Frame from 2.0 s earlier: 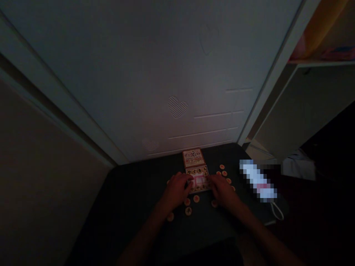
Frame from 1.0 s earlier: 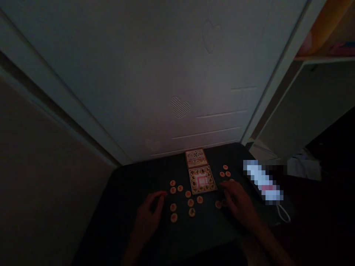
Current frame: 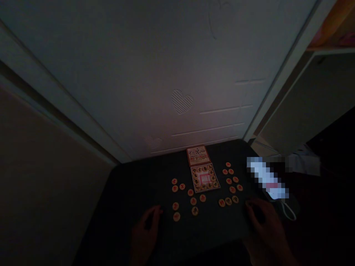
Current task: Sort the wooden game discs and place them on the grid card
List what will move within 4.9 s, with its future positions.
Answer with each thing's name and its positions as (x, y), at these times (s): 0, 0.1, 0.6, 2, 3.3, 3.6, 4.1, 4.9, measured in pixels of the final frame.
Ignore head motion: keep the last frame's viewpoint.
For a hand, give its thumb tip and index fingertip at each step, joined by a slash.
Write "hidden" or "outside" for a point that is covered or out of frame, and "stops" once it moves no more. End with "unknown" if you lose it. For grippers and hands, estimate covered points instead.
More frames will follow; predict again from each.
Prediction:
round wooden disc with dark character: (247, 203) (247, 203) (224, 180) (202, 174) (202, 173) (202, 173) (202, 173) hidden
round wooden disc with dark character: (235, 199) (235, 199) (235, 199) (235, 199) (235, 199) (235, 199) (238, 198) (242, 197)
left hand: (158, 211)/(158, 209) (158, 210)/(158, 208) (158, 210)/(159, 208) (158, 211)/(161, 208) (163, 216)/(163, 214) (163, 216)/(163, 214) (206, 220)/(208, 217) (202, 175)/(203, 174)
right hand: (250, 210)/(250, 203) (249, 211)/(249, 203) (227, 186)/(226, 180) (204, 178)/(200, 179) (238, 206)/(236, 200) (237, 205)/(236, 199) (230, 213)/(227, 204) (244, 203)/(244, 196)

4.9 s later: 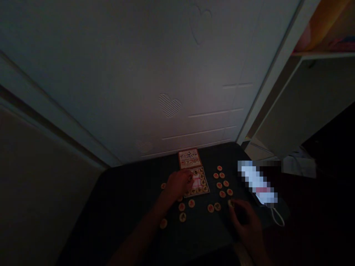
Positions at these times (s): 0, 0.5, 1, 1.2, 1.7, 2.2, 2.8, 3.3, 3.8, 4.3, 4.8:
round wooden disc with dark character: (231, 203) (226, 203) (208, 201) (200, 190) (190, 171) (190, 175) (189, 183) stops
left hand: (192, 180)/(193, 179) (203, 184)/(202, 182) (212, 207)/(211, 202) (204, 194)/(205, 190) (190, 172)/(187, 172) (187, 183)/(190, 175) (181, 191)/(185, 188) stops
right hand: (232, 209)/(232, 202) (228, 210)/(227, 200) (213, 213)/(210, 201) (213, 201)/(211, 192) (194, 171)/(192, 171) (194, 173)/(193, 174) (195, 180)/(194, 180) (195, 182)/(191, 184) (194, 184)/(190, 185) (195, 184)/(192, 186) (195, 185)/(193, 186)

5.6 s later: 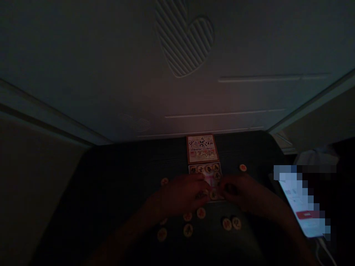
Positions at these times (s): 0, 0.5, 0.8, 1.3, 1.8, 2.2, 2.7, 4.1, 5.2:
round wooden disc with dark character: (236, 223) (236, 223) (236, 223) (236, 223) (236, 223) (239, 222) (211, 172) (207, 174) (209, 174)
left hand: (207, 200)/(210, 197) (210, 195)/(211, 196) (209, 193)/(212, 193) (209, 196)/(217, 193) (238, 233)/(236, 224) (240, 226)/(241, 222) (213, 178)/(215, 168) (202, 179)/(205, 179) (202, 180)/(206, 181)
right hand: (223, 193)/(221, 196) (223, 184)/(224, 188) (222, 178)/(225, 182) (219, 182)/(225, 185) (224, 173)/(227, 178) (224, 169)/(228, 175) (223, 164)/(223, 167) (213, 177)/(209, 177) (213, 182)/(211, 179)

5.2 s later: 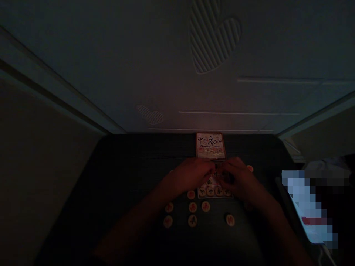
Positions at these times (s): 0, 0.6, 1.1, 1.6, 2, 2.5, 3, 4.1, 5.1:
round wooden disc with dark character: (192, 221) (192, 221) (192, 221) (192, 221) (192, 221) (192, 221) (194, 221) (223, 163) (225, 162)
left hand: (209, 175)/(213, 176) (210, 174)/(213, 175) (209, 174)/(211, 175) (209, 174)/(210, 176) (211, 181)/(212, 183) (193, 226)/(195, 221) (193, 229)/(194, 225) (229, 170)/(229, 163) (225, 165)/(229, 161)
right hand: (219, 178)/(218, 175) (221, 177)/(219, 175) (225, 176)/(226, 176) (225, 181)/(228, 182) (227, 171)/(231, 176) (225, 164)/(229, 170) (224, 164)/(228, 171) (231, 166)/(227, 163) (228, 167)/(226, 161)

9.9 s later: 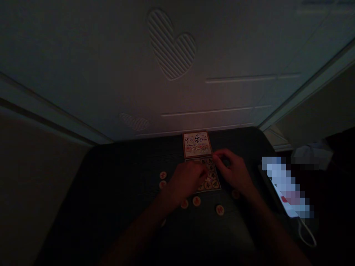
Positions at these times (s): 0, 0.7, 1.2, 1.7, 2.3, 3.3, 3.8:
left hand: (206, 174)/(206, 175) (203, 172)/(205, 173) (199, 169)/(203, 164) (196, 165)/(199, 162) (192, 166)/(196, 161) (195, 167)/(202, 164) (194, 167)/(199, 164)
right hand: (215, 158)/(212, 157) (215, 158)/(213, 157) (212, 162)/(210, 161) (210, 168)/(203, 164) stops

